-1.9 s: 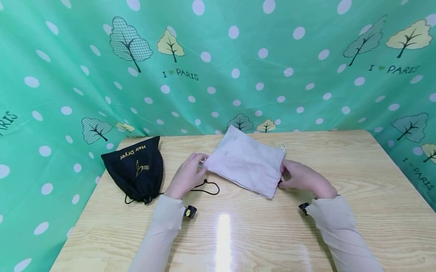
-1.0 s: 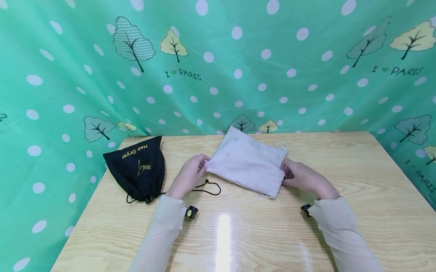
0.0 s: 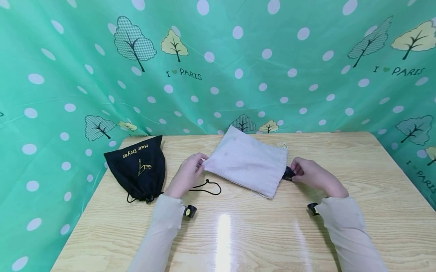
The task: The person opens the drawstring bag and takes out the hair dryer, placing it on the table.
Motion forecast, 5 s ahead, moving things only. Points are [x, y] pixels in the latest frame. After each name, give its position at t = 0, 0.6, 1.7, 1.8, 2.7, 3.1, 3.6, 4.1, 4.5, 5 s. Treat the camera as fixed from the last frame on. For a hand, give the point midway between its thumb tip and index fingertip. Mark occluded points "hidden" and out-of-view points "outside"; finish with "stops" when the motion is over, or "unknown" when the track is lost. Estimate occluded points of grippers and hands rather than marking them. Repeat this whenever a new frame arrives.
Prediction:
dark hair dryer: [288, 174] [290, 170] [292, 168] [292, 168] [292, 166] stops
right hand: [291, 177] [283, 172] [291, 169] [291, 169] [290, 166] [293, 166] [290, 164] [294, 163] [297, 164] [289, 163]

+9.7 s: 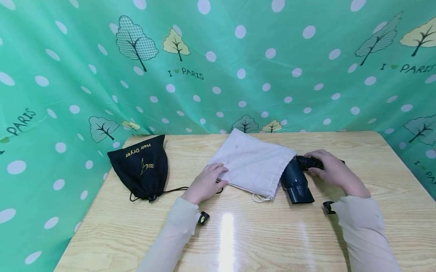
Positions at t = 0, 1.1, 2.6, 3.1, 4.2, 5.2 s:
dark hair dryer: [296, 170] [297, 171] [299, 171] [306, 170] [311, 169] [317, 167]
left hand: [226, 176] [233, 150] [226, 142] [225, 141] [237, 154] [252, 172]
right hand: [306, 163] [303, 162] [303, 161] [311, 162] [326, 161] [336, 163]

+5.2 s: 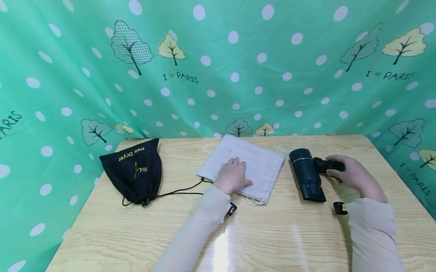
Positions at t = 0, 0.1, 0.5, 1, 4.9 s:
light grey drawstring bag: [243, 168] [244, 168] [255, 171] [255, 171] [284, 170]
dark hair dryer: [309, 169] [311, 168] [316, 164] [317, 164] [339, 149]
left hand: [247, 175] [247, 175] [256, 178] [274, 193] [273, 190]
right hand: [327, 165] [330, 165] [338, 165] [337, 165] [363, 171]

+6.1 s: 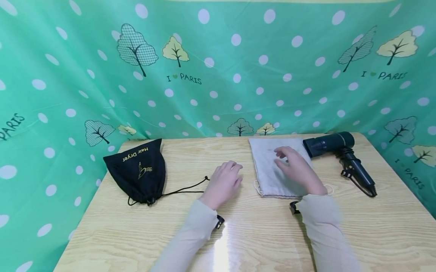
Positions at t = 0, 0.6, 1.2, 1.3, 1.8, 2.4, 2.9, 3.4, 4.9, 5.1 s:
black drawstring bag with gold print: [138, 171] [138, 171] [138, 171] [138, 171] [138, 171] [138, 171] [139, 169] [140, 169] [158, 166] [163, 166]
left hand: [239, 173] [219, 170] [198, 165] [193, 163] [171, 159] [143, 161] [134, 165] [140, 166] [159, 165] [163, 165]
right hand: [274, 156] [237, 160] [208, 165] [204, 166] [189, 173] [164, 177] [154, 182] [152, 188] [167, 188] [170, 189]

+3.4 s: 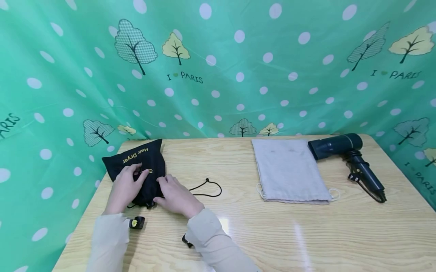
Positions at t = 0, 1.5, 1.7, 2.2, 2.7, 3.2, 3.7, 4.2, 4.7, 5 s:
black drawstring bag with gold print: [138, 171] [157, 168] [162, 168] [170, 168] [178, 167] [179, 167] [181, 165] [186, 164] stops
left hand: [139, 167] [159, 167] [163, 167] [171, 165] [178, 164] [177, 167] [181, 169] [186, 170] [181, 178] [179, 183]
right hand: [151, 190] [166, 191] [170, 192] [176, 191] [181, 190] [180, 192] [182, 189] [187, 188] stops

